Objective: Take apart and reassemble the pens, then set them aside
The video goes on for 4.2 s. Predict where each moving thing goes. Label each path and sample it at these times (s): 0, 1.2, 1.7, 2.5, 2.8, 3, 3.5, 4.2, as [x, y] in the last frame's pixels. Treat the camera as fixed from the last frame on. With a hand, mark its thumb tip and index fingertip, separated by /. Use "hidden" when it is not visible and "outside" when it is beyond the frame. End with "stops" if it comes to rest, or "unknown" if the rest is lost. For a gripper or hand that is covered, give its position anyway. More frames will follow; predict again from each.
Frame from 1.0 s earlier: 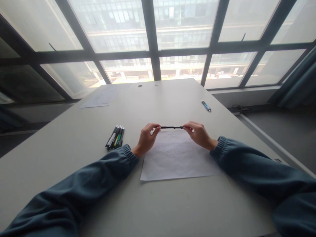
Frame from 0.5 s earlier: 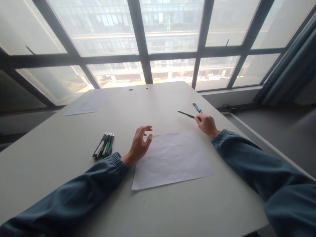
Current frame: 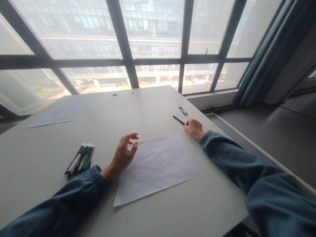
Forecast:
black pen: [180, 121] [181, 111] [181, 111] [181, 111] [181, 112] [181, 112] [181, 112] [179, 114]
left hand: [137, 142]/[138, 135] [137, 143]/[139, 136] [137, 143]/[139, 136] [137, 144]/[140, 136] [138, 144]/[140, 137] [138, 144]/[140, 137] [138, 144]/[140, 137] [142, 149]/[146, 147]
right hand: [186, 125]/[187, 127] [184, 117]/[185, 117] [184, 116]/[186, 116] [185, 116]/[186, 117] [185, 117]/[186, 117] [187, 117]/[187, 118] [185, 117]/[187, 117] [180, 118]/[181, 122]

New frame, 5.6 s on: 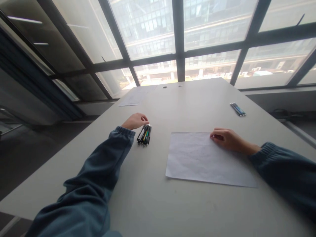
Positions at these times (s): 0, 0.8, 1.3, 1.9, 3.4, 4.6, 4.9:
black pen with clip: [141, 133] [140, 133] [168, 132] [201, 130] stops
left hand: [149, 124]/[147, 123] [147, 124]/[145, 126] [164, 120]/[162, 121] [190, 130]/[186, 130] [188, 132]/[188, 132] [188, 130]/[187, 129] [188, 130]/[187, 129]
right hand: [214, 138]/[212, 140] [214, 138]/[212, 140] [213, 136]/[213, 138] [214, 131]/[212, 131] [213, 134]/[211, 132] [215, 132]/[213, 130] [215, 133]/[214, 130]

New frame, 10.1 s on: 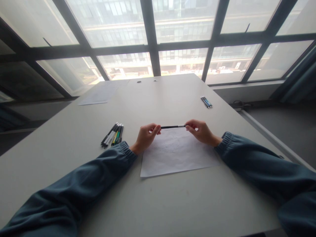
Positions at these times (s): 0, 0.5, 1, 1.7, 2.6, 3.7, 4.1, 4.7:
left hand: [160, 126]/[160, 133] [161, 126]/[160, 134] [161, 126]/[160, 135] [163, 130]/[163, 129] stops

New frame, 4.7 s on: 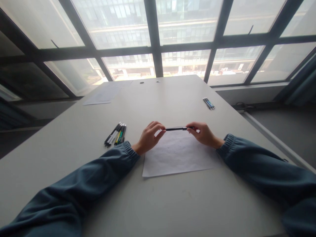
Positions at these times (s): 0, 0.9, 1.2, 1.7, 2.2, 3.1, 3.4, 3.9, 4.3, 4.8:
black pen with clip: [178, 129] [178, 130] [178, 129] [179, 130] [178, 129] [179, 129] [184, 128] [195, 120] [180, 128] [180, 129]
left hand: [165, 131]/[165, 131] [163, 130]/[165, 135] [167, 134]/[167, 128] [166, 133]/[168, 130] [164, 130]/[166, 128] [167, 134]/[167, 132] [165, 132]/[166, 133] [165, 133]/[166, 134] [166, 136]/[168, 137] [167, 136]/[168, 137]
right hand: [188, 129]/[186, 129] [187, 129]/[186, 129] [187, 129]/[186, 129] [188, 129]/[186, 129] [188, 129]/[186, 129] [188, 129]/[187, 129] [192, 127]/[191, 128] [202, 120]/[201, 120] [188, 127]/[186, 126] [186, 128]/[185, 128]

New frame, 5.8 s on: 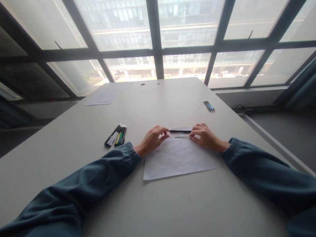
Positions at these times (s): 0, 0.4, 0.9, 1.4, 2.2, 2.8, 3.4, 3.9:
right hand: [191, 136]/[191, 139] [190, 135]/[193, 139] [191, 133]/[195, 137] [193, 129]/[196, 135] [191, 132]/[193, 136] [190, 136]/[190, 138] stops

